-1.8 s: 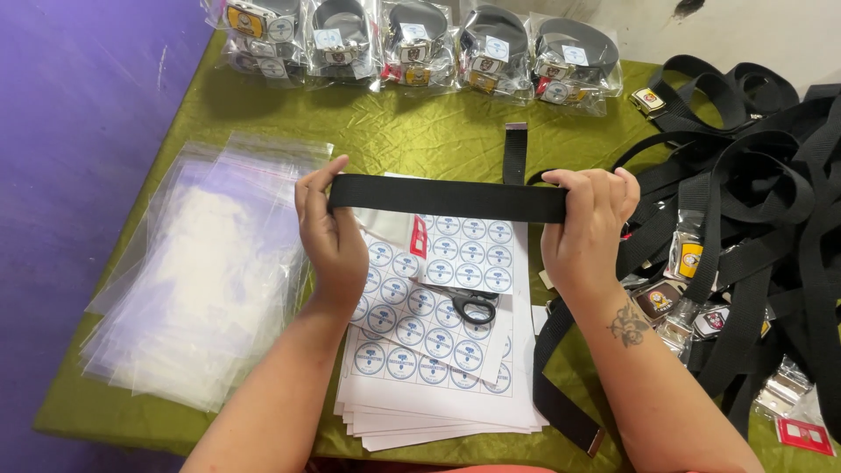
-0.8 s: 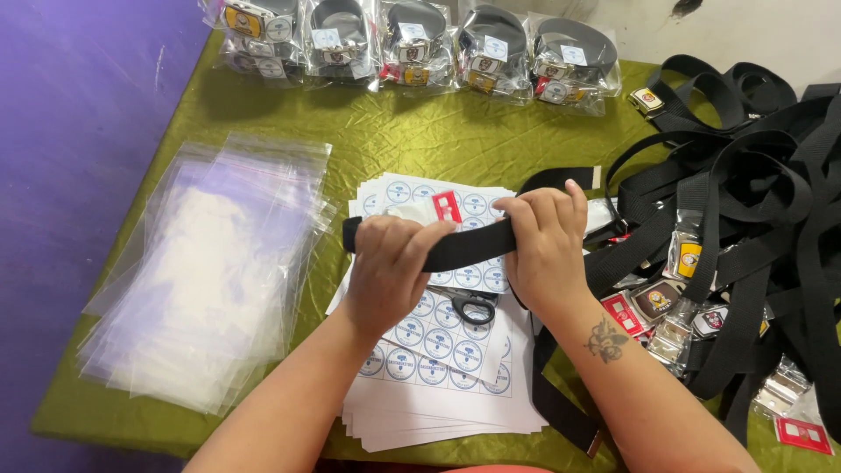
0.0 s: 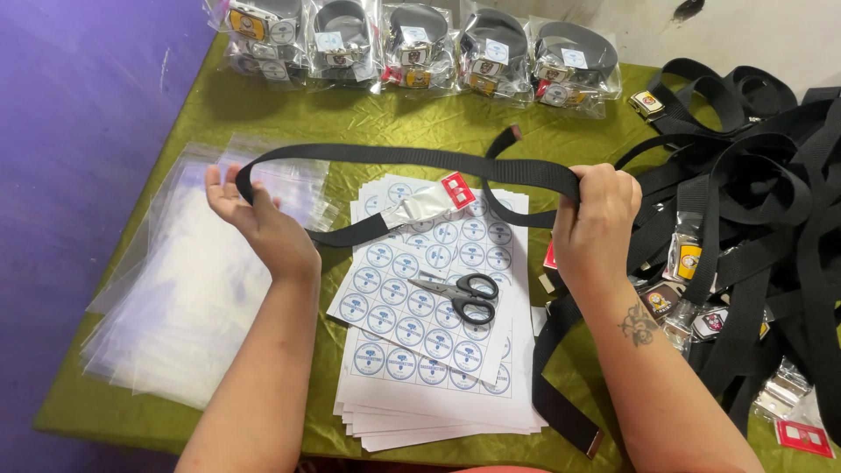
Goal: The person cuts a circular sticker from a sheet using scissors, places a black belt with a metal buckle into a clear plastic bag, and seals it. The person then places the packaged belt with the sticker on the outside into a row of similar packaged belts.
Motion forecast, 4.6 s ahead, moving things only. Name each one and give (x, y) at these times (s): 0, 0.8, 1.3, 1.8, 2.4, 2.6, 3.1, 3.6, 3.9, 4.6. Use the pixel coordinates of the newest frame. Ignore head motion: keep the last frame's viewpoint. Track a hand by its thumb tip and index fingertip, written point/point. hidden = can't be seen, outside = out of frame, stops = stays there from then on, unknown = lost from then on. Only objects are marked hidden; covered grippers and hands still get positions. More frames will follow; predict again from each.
black belt with yellow metal buckle and red tag: (394, 156) (405, 195) (380, 190) (382, 140) (415, 205) (428, 206) (419, 211) (421, 208) (425, 198) (366, 165)
left hand: (256, 186)/(220, 176) (358, 204)/(360, 166) (241, 185)/(243, 155) (299, 182)/(279, 146) (403, 216)/(419, 190) (406, 225)/(425, 202) (403, 220)/(416, 203) (403, 219)/(413, 201) (403, 221)/(414, 198) (441, 251)/(440, 233)
right hand: (572, 188)/(567, 184) (531, 211)/(526, 203) (560, 190)/(551, 196) (551, 194)/(517, 205) (514, 210)/(483, 252) (509, 207)/(471, 270) (511, 272)/(509, 242) (506, 258)/(506, 238) (506, 228)/(509, 229) (525, 201)/(522, 217)

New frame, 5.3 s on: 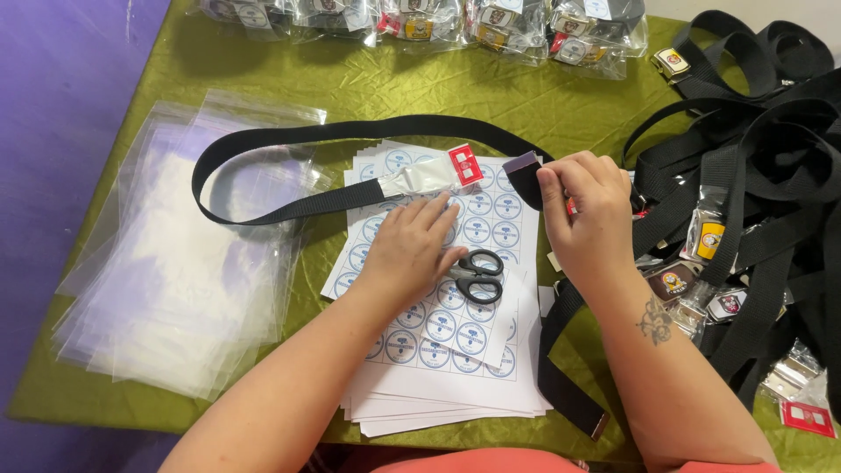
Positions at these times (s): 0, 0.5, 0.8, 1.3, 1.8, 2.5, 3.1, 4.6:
black belt with yellow metal buckle and red tag: (368, 129) (369, 130) (370, 129) (375, 130) (379, 127) (416, 192) (371, 115) (382, 123)
left hand: (465, 246)/(455, 209) (445, 221)/(445, 197) (460, 232)/(450, 191) (415, 236)/(441, 208) (484, 235)/(481, 206) (385, 179)/(391, 194) (401, 176)/(412, 168) (327, 155)/(303, 112)
right hand: (542, 168)/(540, 178) (542, 171)/(539, 182) (540, 172)/(537, 183) (544, 170)/(541, 183) (494, 211)/(494, 226) (526, 199)/(525, 198) (534, 188)/(521, 187) (514, 206)/(526, 203)

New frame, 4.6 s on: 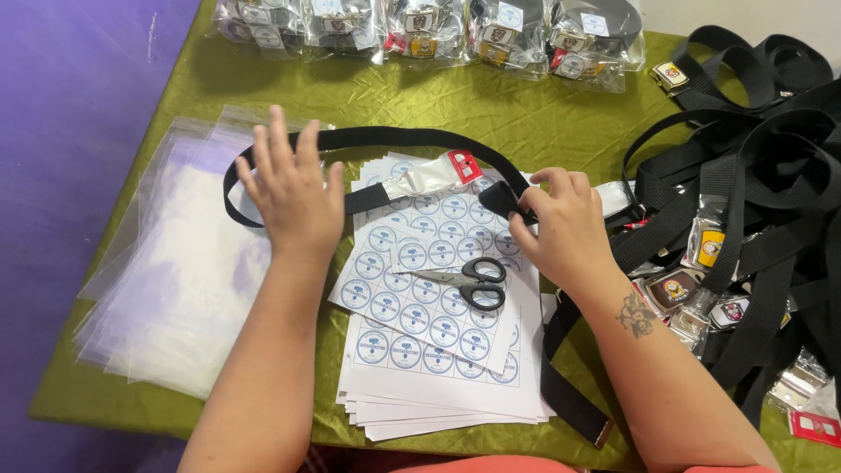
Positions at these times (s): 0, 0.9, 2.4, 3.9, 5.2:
black belt with yellow metal buckle and red tag: (388, 137) (393, 131) (399, 132) (441, 119) (471, 136)
left hand: (335, 168)/(313, 128) (365, 182)/(382, 189) (425, 223)/(448, 196) (399, 219)/(401, 224) (399, 219)/(404, 218)
right hand: (516, 216)/(527, 213) (525, 202)/(540, 218) (509, 220)/(493, 188) (518, 210)/(513, 189) (558, 216)/(528, 191)

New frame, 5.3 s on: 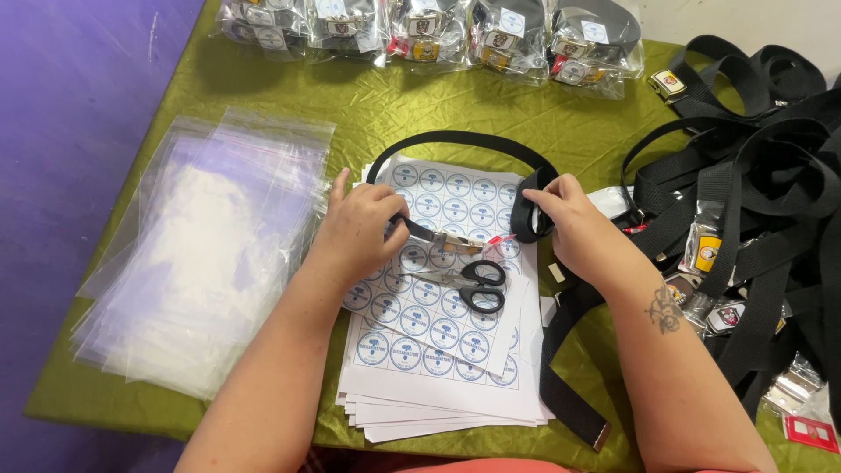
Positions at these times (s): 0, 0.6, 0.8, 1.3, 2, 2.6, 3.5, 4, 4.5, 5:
black belt with yellow metal buckle and red tag: (480, 142) (492, 152) (492, 150) (497, 161) (520, 156) (494, 191) (485, 209) (470, 193) (463, 195) (466, 204)
left hand: (403, 222)/(406, 220) (401, 217)/(403, 217) (408, 213)/(410, 213) (417, 226)/(419, 224) (418, 220)/(427, 217) (416, 235)/(425, 225) (433, 243)/(438, 232) (455, 244)/(457, 233) (447, 235)/(453, 216) (431, 230)/(447, 223)
right hand: (564, 227)/(533, 197) (543, 213)/(539, 199) (544, 201)/(546, 193) (540, 192)/(540, 185) (545, 194)/(560, 165) (513, 218)/(511, 211) (498, 217)/(501, 195) (475, 257)/(485, 213) (521, 216)/(518, 209) (525, 202)/(529, 176)

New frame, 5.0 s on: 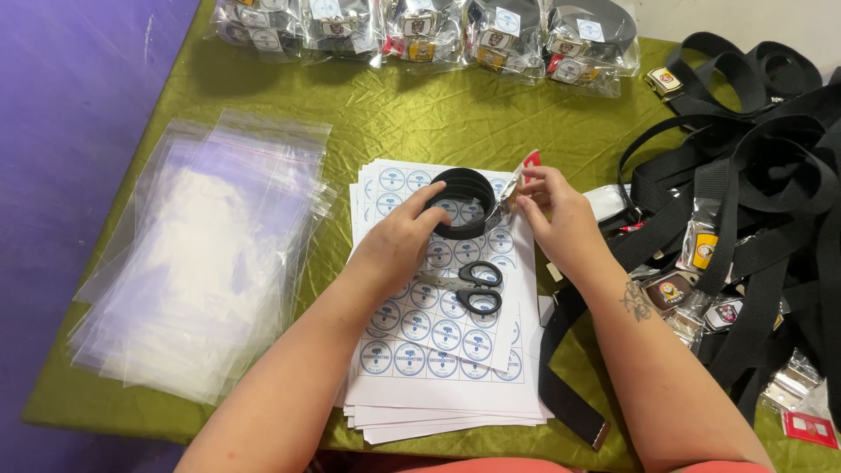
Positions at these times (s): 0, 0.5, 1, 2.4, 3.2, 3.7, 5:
black belt with yellow metal buckle and red tag: (461, 204) (458, 207) (467, 194) (465, 189) (461, 190) (494, 180) (501, 180)
clear plastic bag: hidden hidden hidden hidden hidden (232, 209) (354, 190)
left hand: (427, 230)/(443, 223) (421, 224)/(437, 222) (453, 243)/(461, 216) (479, 239)/(460, 204) (434, 220)/(448, 190) (340, 208)/(332, 173) (369, 234)/(384, 199)
right hand: (521, 201)/(524, 175) (503, 219)/(481, 205) (474, 238)/(478, 222) (485, 211)/(474, 203) (473, 234)/(472, 213) (493, 231)/(497, 204) (494, 227)/(499, 201)

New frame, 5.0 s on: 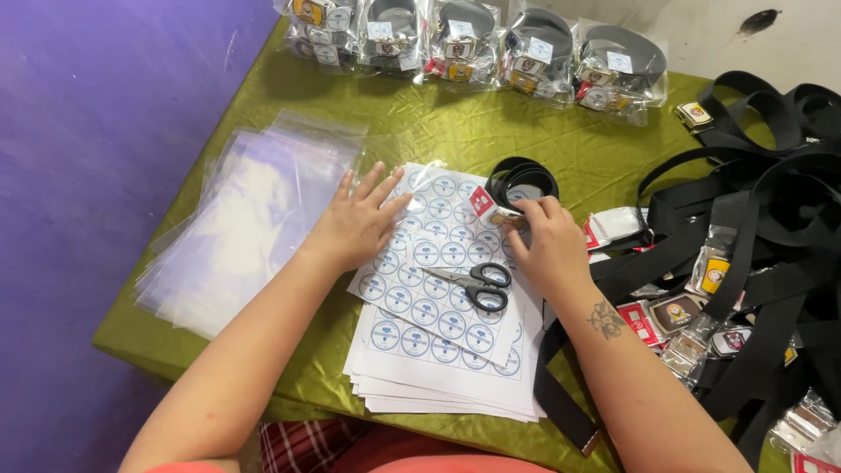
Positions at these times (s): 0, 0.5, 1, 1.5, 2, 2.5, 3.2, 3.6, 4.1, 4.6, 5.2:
black belt with yellow metal buckle and red tag: (519, 189) (509, 192) (523, 193) (520, 196) (513, 204) (508, 206) (513, 205) (512, 204) (512, 205) (520, 195) (505, 204)
clear plastic bag: (384, 181) (389, 178) (389, 178) (389, 178) (389, 178) (389, 178) (393, 169) (385, 161) (386, 161) (390, 156) (412, 150)
left hand: (393, 225)/(411, 196) (464, 184)/(475, 193) (480, 214)/(457, 176) (475, 229)/(481, 214) (482, 230)/(486, 220) (479, 224)/(489, 202) (453, 218)/(451, 216) (425, 200)/(438, 199) (419, 204)/(430, 196) (424, 206)/(441, 181) (441, 199)/(455, 168)
right hand: (509, 232)/(516, 209) (490, 222)/(503, 207) (508, 231)/(517, 212) (551, 193)/(573, 165) (500, 249)/(531, 177) (498, 250)/(519, 183) (511, 230)/(522, 188) (509, 230)/(518, 193) (507, 230)/(517, 193) (519, 214)/(528, 184) (516, 213)/(510, 190)

